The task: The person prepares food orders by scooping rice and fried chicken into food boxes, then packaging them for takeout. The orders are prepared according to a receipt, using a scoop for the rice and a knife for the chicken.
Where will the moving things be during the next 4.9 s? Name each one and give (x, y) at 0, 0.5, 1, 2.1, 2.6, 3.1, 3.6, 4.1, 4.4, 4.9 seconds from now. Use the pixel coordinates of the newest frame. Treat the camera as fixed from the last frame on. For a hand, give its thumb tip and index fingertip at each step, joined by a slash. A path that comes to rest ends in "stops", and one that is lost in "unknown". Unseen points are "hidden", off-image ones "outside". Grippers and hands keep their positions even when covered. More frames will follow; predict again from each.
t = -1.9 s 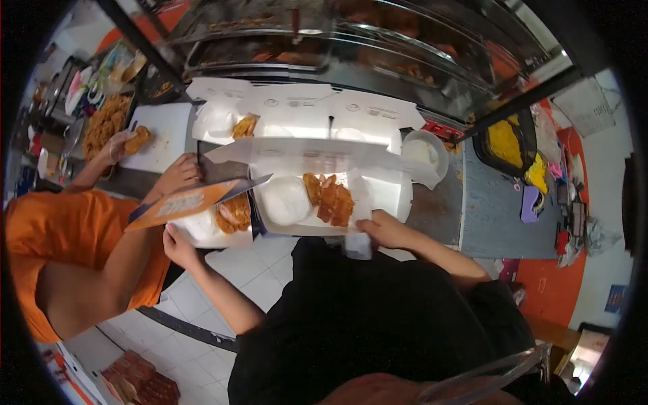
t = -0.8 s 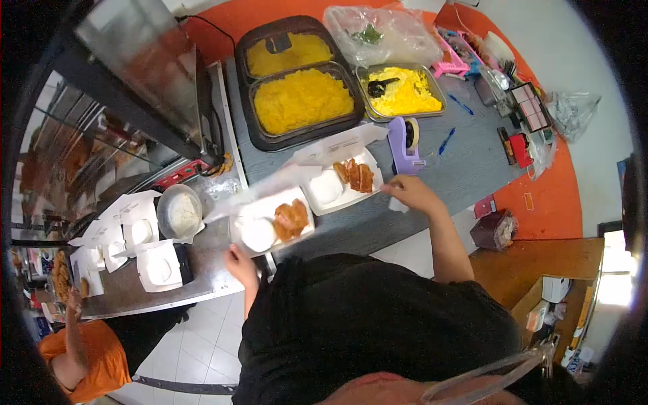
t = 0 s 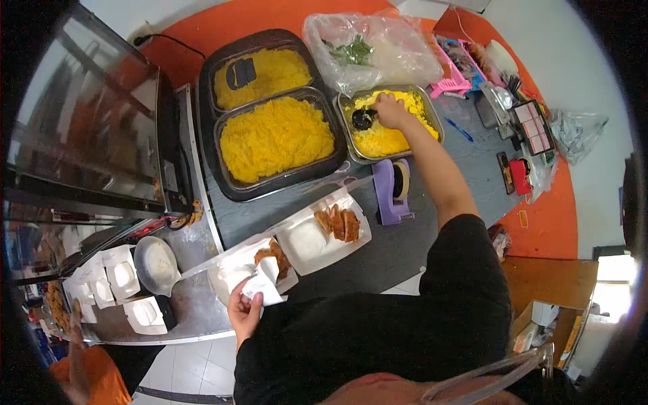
white paper receipt: (262, 285) (258, 290) (253, 297) (253, 298) (246, 310) (238, 312) (236, 352) (238, 365) (237, 352) (259, 333)
black plastic scoop: (362, 118) (377, 122) (363, 117) (362, 138) (369, 143) (398, 143) (342, 228) (369, 205) (395, 107) (363, 105)
left hand: (258, 296)/(248, 281) (254, 300)/(243, 288) (247, 306)/(238, 295) (247, 308)/(238, 298) (243, 318)/(234, 309) (235, 320)/(224, 310) (231, 357)/(219, 345) (234, 369)/(223, 360) (235, 357)/(227, 349) (255, 339)/(245, 332)
right hand: (379, 114)/(371, 104) (385, 131)/(388, 132) (374, 124)/(378, 126) (373, 151)/(376, 144) (375, 163)/(381, 144) (399, 146)/(418, 155) (357, 246)/(359, 241) (387, 211)/(378, 217) (404, 113)/(402, 115) (373, 116)/(373, 118)

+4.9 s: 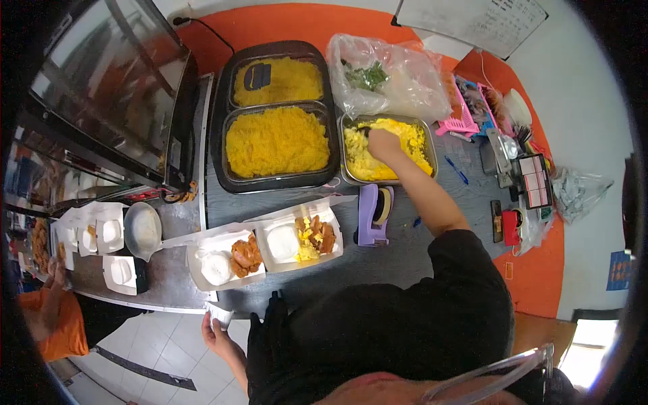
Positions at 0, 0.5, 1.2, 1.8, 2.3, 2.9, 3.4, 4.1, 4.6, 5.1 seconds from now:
white paper receipt: (219, 316) (207, 314) (200, 319) (204, 323) (213, 318) (215, 320) (217, 318) (219, 314) (213, 315) (200, 315)
black plastic scoop: (364, 129) (379, 147) (321, 226) (378, 150) (355, 159) (360, 158) (356, 164) (354, 165) (366, 160) (359, 157)
left hand: (214, 320)/(206, 312) (202, 320)/(196, 311) (194, 326)/(189, 317) (196, 330)/(191, 321) (204, 324)/(199, 317) (207, 326)/(202, 318) unknown
right hand: (371, 141)/(371, 142) (385, 160)/(387, 163) (332, 253)/(335, 251) (391, 168)/(387, 173) (367, 164)/(369, 163) (365, 187)/(372, 171) (366, 187)/(374, 168) (366, 187)/(373, 170) (368, 178)/(386, 166) (375, 162)/(370, 184)

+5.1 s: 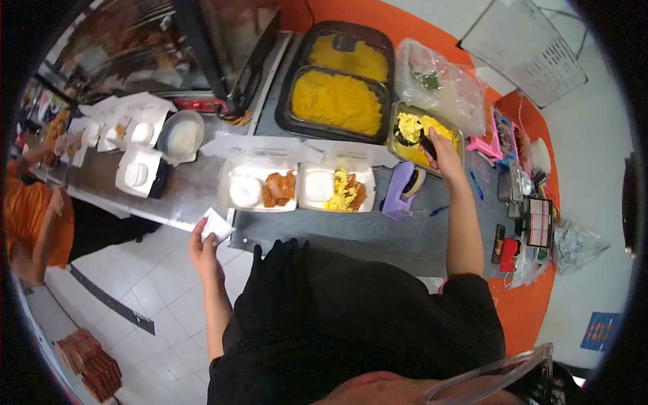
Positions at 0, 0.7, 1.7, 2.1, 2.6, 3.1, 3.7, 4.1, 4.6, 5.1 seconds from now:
white paper receipt: (216, 227) (215, 231) (315, 148) (320, 146) (308, 166) (281, 177) (255, 186) (228, 228) (138, 232) (111, 232)
black plastic scoop: (410, 131) (283, 181) (409, 136) stops
left hand: (211, 235)/(203, 220) (215, 241)/(202, 221) (315, 177)/(294, 140) (322, 179)/(304, 133) (309, 200)/(290, 149) (283, 212)/(263, 160) (260, 220)/(240, 175) (229, 233)/(221, 214) (141, 240)/(137, 224) (115, 240)/(110, 229)
right hand: (429, 129)/(419, 148) (302, 205)/(294, 190) (420, 77)/(425, 68) (419, 79)/(422, 76) (437, 76)/(442, 76) (439, 83)/(442, 81) (436, 83)/(442, 84) (318, 58)/(309, 39) unknown

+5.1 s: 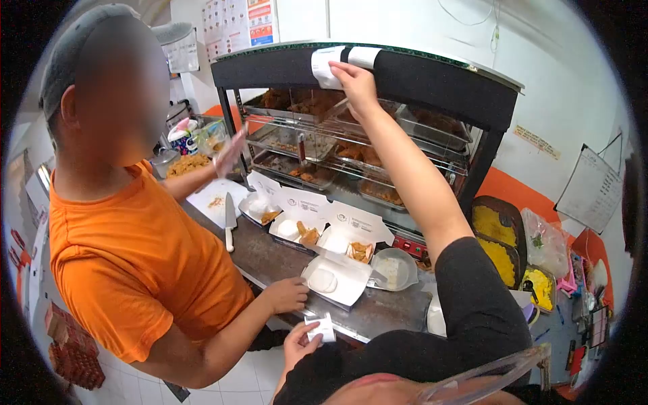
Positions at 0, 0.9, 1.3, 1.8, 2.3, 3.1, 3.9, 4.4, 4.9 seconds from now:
takeout box with rice and fried chicken: (521, 304) (521, 304) (521, 304) (521, 304) (521, 304) (521, 304) (498, 313) (495, 322) (505, 351)
takeout box with rice and fried chicken: (435, 314) (435, 314) (435, 314) (435, 314) (435, 314) (435, 314) (435, 314) (435, 314) (462, 336)
white paper receipt: (320, 328) (319, 84) (331, 65) (331, 69) (314, 68) (335, 63) hidden hidden hidden
white paper receipt: (327, 67) (483, 288) (484, 288) (478, 281) (465, 278) (460, 277) (461, 298) (480, 309) (433, 308)
left hand: (320, 336)/(318, 324) (317, 95)/(308, 72) (325, 69)/(330, 44) (329, 51)/(330, 43) (318, 48)/(312, 36) (333, 75)/(326, 57) (457, 314)/(468, 284) (486, 324)/(485, 302) (440, 323)/(438, 320)
right hand: (332, 70)/(328, 64) (484, 308)/(487, 275) (485, 304)/(490, 274) (479, 301)/(483, 270) (466, 297)/(479, 259) (462, 292)/(475, 255) (506, 317)/(512, 310) (506, 332)/(503, 340) (510, 366)/(505, 371)

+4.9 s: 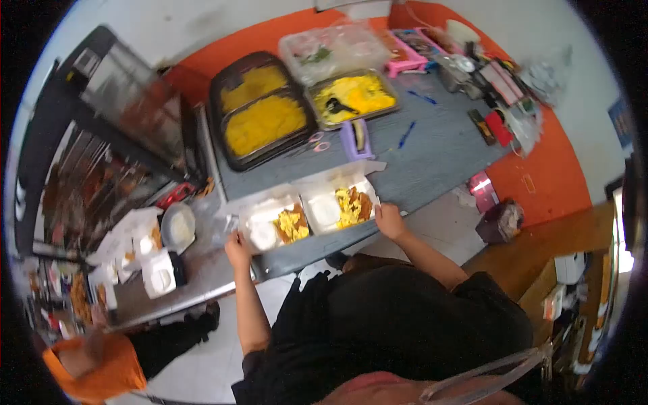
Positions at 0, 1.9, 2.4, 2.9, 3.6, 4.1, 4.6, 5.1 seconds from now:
takeout box with rice and fried chicken: (339, 204) (423, 143) stops
takeout box with rice and fried chicken: (274, 225) (383, 182) stops
white paper receipt: (232, 223) hidden hidden (348, 241) (355, 206) (360, 176) (333, 172) (373, 168)
clear packet of brown sauce: hidden hidden hidden (434, 39) (409, 179) (391, 187) stops
green leaf garnish: hidden hidden hidden hidden hidden hidden (313, 57) (397, 75)
green leaf garnish: hidden hidden hidden hidden hidden hidden (316, 54) (391, 70)
right hand: (376, 203)/(380, 210) (426, 56)/(427, 53) (431, 46)/(431, 47) (438, 33)/(437, 33) (447, 128)/(443, 129) (358, 56)/(354, 54) (322, 60)/(323, 57) (402, 71)/(394, 69)

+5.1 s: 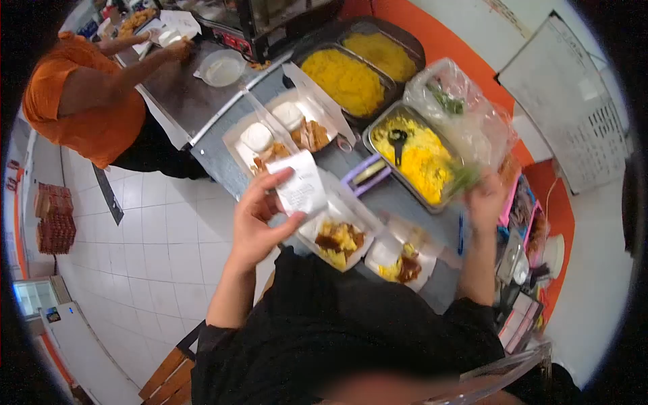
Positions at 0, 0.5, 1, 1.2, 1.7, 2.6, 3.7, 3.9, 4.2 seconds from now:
white paper receipt: (298, 185) (276, 259) (395, 300) (424, 315) (418, 296) stops
blue ballpoint pen: (461, 233) (461, 233) (461, 233) (462, 223) (425, 320) (407, 324) stops
green leaf garnish: (461, 179) (335, 244) stops
green leaf garnish: (468, 176) (361, 236) (412, 251) stops
left hand: (302, 215)/(288, 171) (280, 277)/(261, 242) (381, 313)/(400, 302) (399, 328)/(419, 325) (404, 311)/(418, 297) (403, 309)/(419, 291) stops
right hand: (468, 183)/(464, 171) (369, 261)/(376, 246) (462, 268)/(467, 265) (459, 238)/(467, 231) (425, 309)/(428, 305) (417, 309)/(424, 309) (409, 308)/(413, 310) stops

